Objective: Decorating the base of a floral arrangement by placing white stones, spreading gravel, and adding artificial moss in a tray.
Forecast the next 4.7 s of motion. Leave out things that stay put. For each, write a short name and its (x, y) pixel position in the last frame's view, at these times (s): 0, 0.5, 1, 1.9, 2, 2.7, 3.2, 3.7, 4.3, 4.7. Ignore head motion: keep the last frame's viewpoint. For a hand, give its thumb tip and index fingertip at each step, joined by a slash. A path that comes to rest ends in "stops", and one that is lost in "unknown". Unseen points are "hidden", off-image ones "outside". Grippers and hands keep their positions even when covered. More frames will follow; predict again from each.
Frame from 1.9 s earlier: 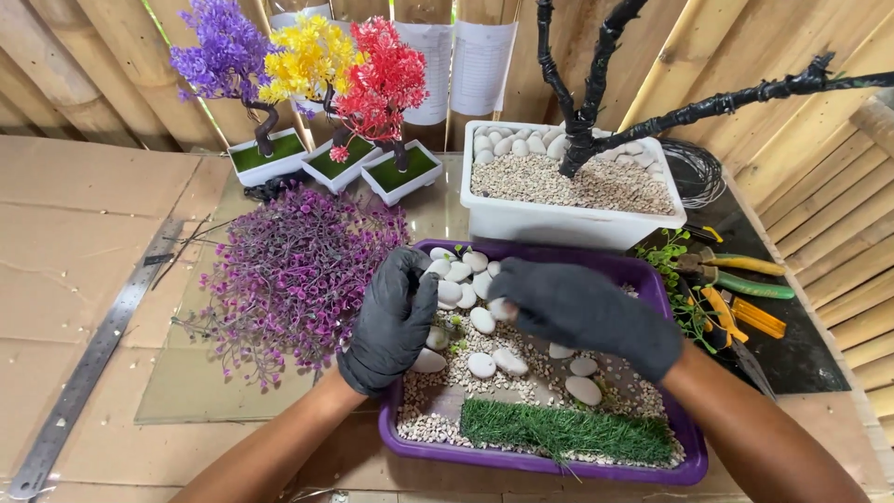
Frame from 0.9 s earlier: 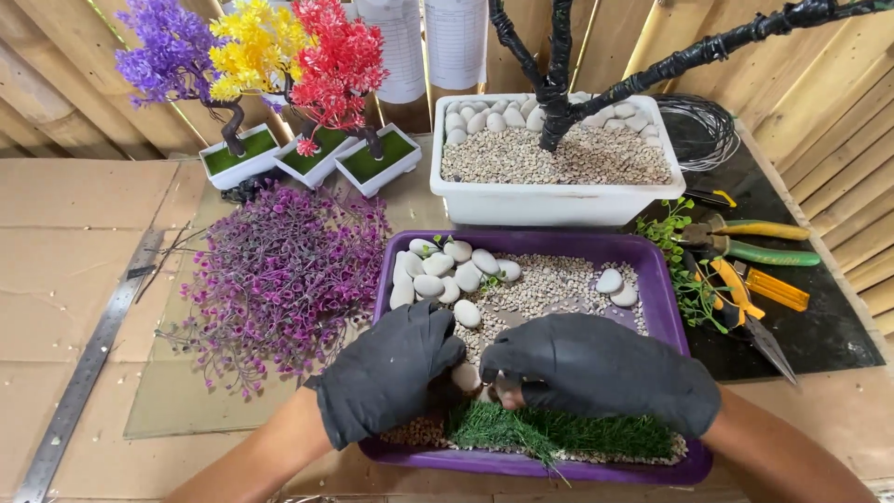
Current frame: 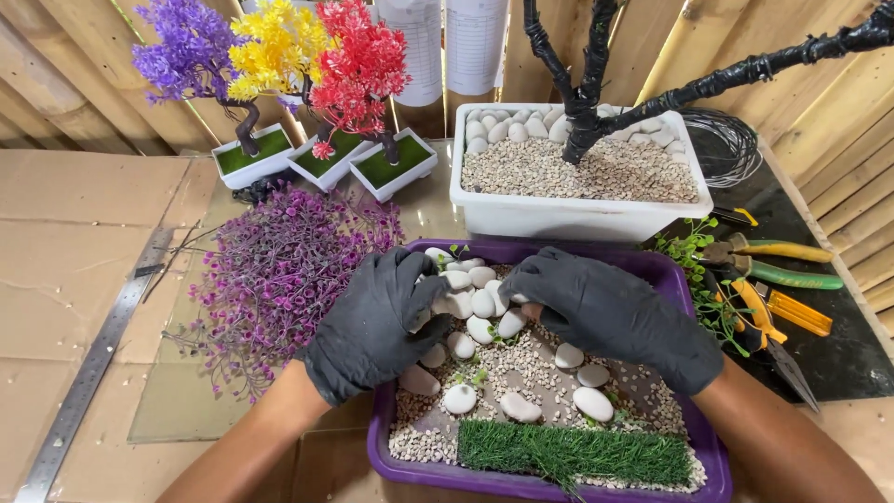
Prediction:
left hand: (467, 328)/(445, 294) (469, 353)/(455, 325) (487, 337)/(484, 313) (431, 290)/(416, 275) (433, 290)/(419, 286) (416, 288)/(412, 266) (454, 302)/(457, 283) (465, 341)/(444, 312) (471, 308)/(447, 279) (468, 301)/(456, 277)
right hand: (515, 311)/(504, 290) (511, 308)/(514, 299) (496, 335)/(499, 315) (507, 304)/(469, 274) (499, 277)/(452, 264) (525, 309)/(509, 267) (488, 300)/(499, 300) (471, 352)/(465, 329) (483, 330)/(465, 293) (565, 286)/(562, 268)

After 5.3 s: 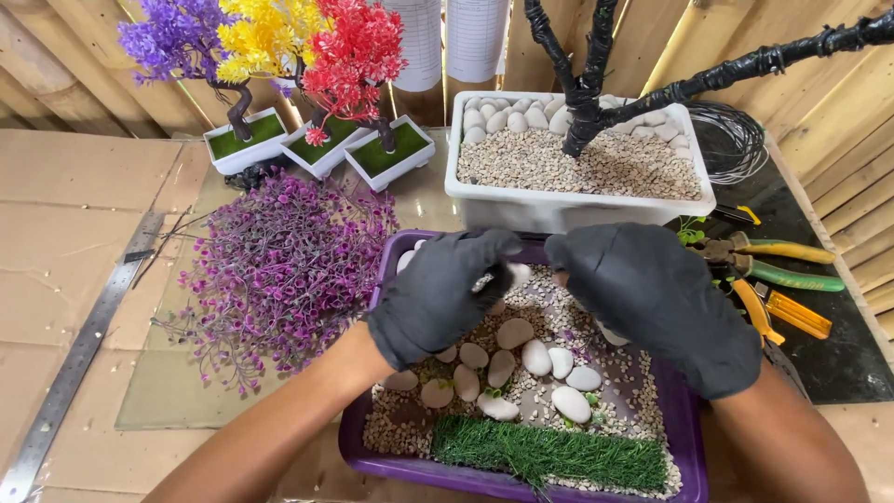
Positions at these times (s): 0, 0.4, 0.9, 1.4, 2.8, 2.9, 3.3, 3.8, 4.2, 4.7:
left hand: (513, 274)/(518, 256) (542, 368)/(542, 336) (453, 372)/(472, 337) (413, 345)/(434, 343) (411, 289)/(409, 256) (413, 294)/(412, 257) (427, 279)/(431, 261) (448, 276)/(446, 265) (442, 238)/(445, 233) (419, 182)/(406, 170)
right hand: (566, 248)/(583, 281) (556, 246)/(565, 279) (573, 286)/(555, 258) (507, 357)/(490, 331) (592, 348)/(559, 320) (568, 398)/(557, 344) (537, 369)/(531, 352) (518, 362)/(512, 318) (533, 353)/(529, 311) (542, 352)/(538, 312)

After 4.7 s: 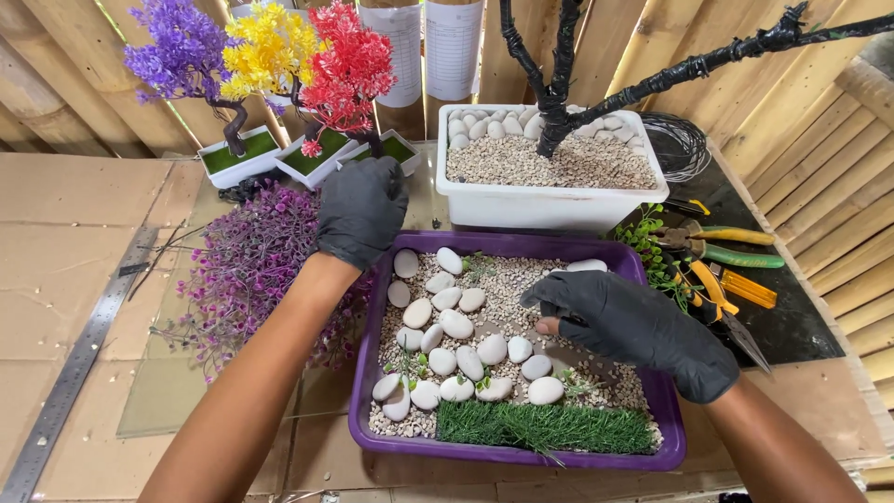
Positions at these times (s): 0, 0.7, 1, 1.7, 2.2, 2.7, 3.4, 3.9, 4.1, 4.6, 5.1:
smooth white stone: hidden hidden hidden hidden hidden hidden hidden (507, 161) (501, 160) (494, 152) (482, 148)
left hand: (408, 187)/(395, 176) (454, 303)/(455, 271) (437, 312)/(438, 258) (469, 293)/(463, 237) (471, 296)/(460, 235) (538, 315)/(548, 267) (517, 284)/(512, 246) (506, 168)/(495, 150) (496, 168)/(489, 143) (488, 162)/(478, 144) (458, 144)/(443, 131)
right hand: (530, 327)/(525, 293) (559, 295)/(562, 276) (554, 294)/(557, 279) (539, 307)/(557, 297) (546, 306)/(545, 263) (564, 275)/(577, 270) (549, 248)/(563, 233) (583, 296)/(590, 278) (569, 265)/(585, 259) (540, 266)/(549, 251) (545, 275)/(545, 240)

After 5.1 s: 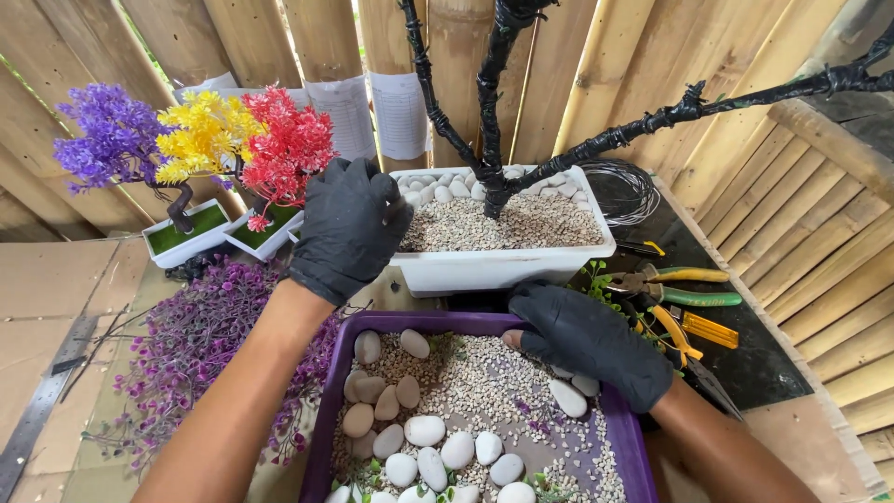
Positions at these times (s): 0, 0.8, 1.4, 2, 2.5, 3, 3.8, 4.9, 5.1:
long white stone: hidden (524, 295) (514, 223) stops
smooth white stone: (428, 215) (409, 209) (408, 214) (408, 223) (405, 227) stops
left hand: (406, 212)/(389, 201) (410, 216)/(394, 203) (401, 216)/(382, 210) (398, 209)/(393, 199) (400, 225)/(419, 213) (389, 230)/(407, 210) (400, 236)/(413, 218) (409, 263)/(414, 218) (411, 263)/(409, 205)
right hand: (506, 336)/(505, 298) (523, 338)/(538, 321) (522, 266)/(522, 258) (573, 354)/(571, 362) (568, 354)/(545, 320) (563, 361)/(549, 337) (567, 361)/(548, 339) (560, 362)/(548, 327) (555, 345)/(549, 335)

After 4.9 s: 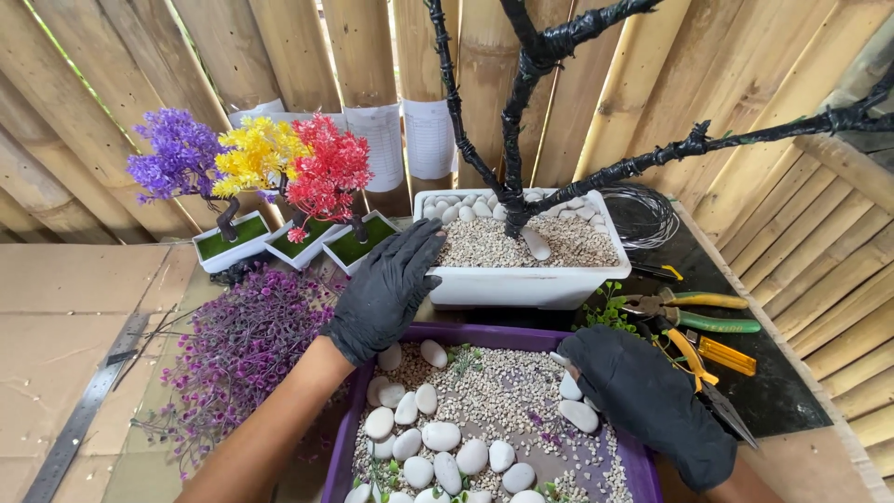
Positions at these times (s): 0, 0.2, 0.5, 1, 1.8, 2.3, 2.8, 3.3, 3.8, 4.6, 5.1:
long white stone: (535, 243) (535, 243) (535, 243) (535, 243) (535, 243) (535, 243) (535, 243) (535, 243) (535, 243) (534, 243) (485, 265)
flat white stone: (560, 358) (565, 360) (555, 338) (472, 264) (524, 251) (614, 227) (597, 240) (604, 248) (601, 246) hidden hidden
left hand: (436, 276)/(443, 235) (439, 276)/(439, 223) (438, 275)/(446, 237) (453, 286)/(449, 234) (435, 278)/(446, 240) stops
right hand: (576, 379)/(565, 344) (571, 361)/(565, 352) (563, 339)/(552, 329) (477, 266)/(479, 257) (539, 257)/(538, 244) (618, 224)/(634, 214) (591, 258)/(596, 239) (605, 247)/(598, 236) (601, 255)/(596, 240) (524, 252)/(534, 241) (479, 272)/(475, 264)

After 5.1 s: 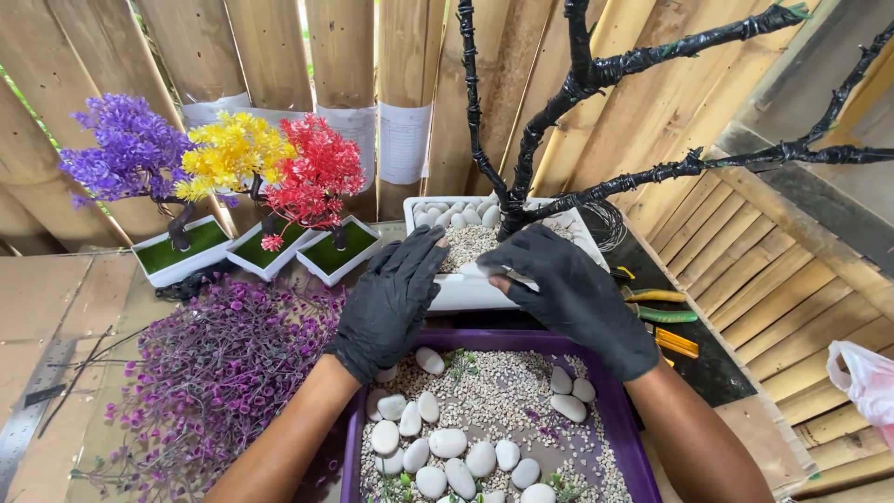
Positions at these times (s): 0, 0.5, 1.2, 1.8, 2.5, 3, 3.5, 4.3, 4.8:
long white stone: (493, 270) (458, 268) (451, 268) (458, 267) stops
oval white stone: (568, 407) (568, 407) (568, 407) (568, 407) (568, 407) (551, 380) (557, 353) (581, 322) (584, 249)
right hand: (491, 277)/(487, 269) (459, 268)/(462, 265) (465, 290)/(460, 276) (468, 285)/(468, 270) (561, 388)/(568, 380) (552, 389)/(547, 362) (554, 360)/(550, 343) (584, 324)/(583, 302) (581, 249)/(584, 225)

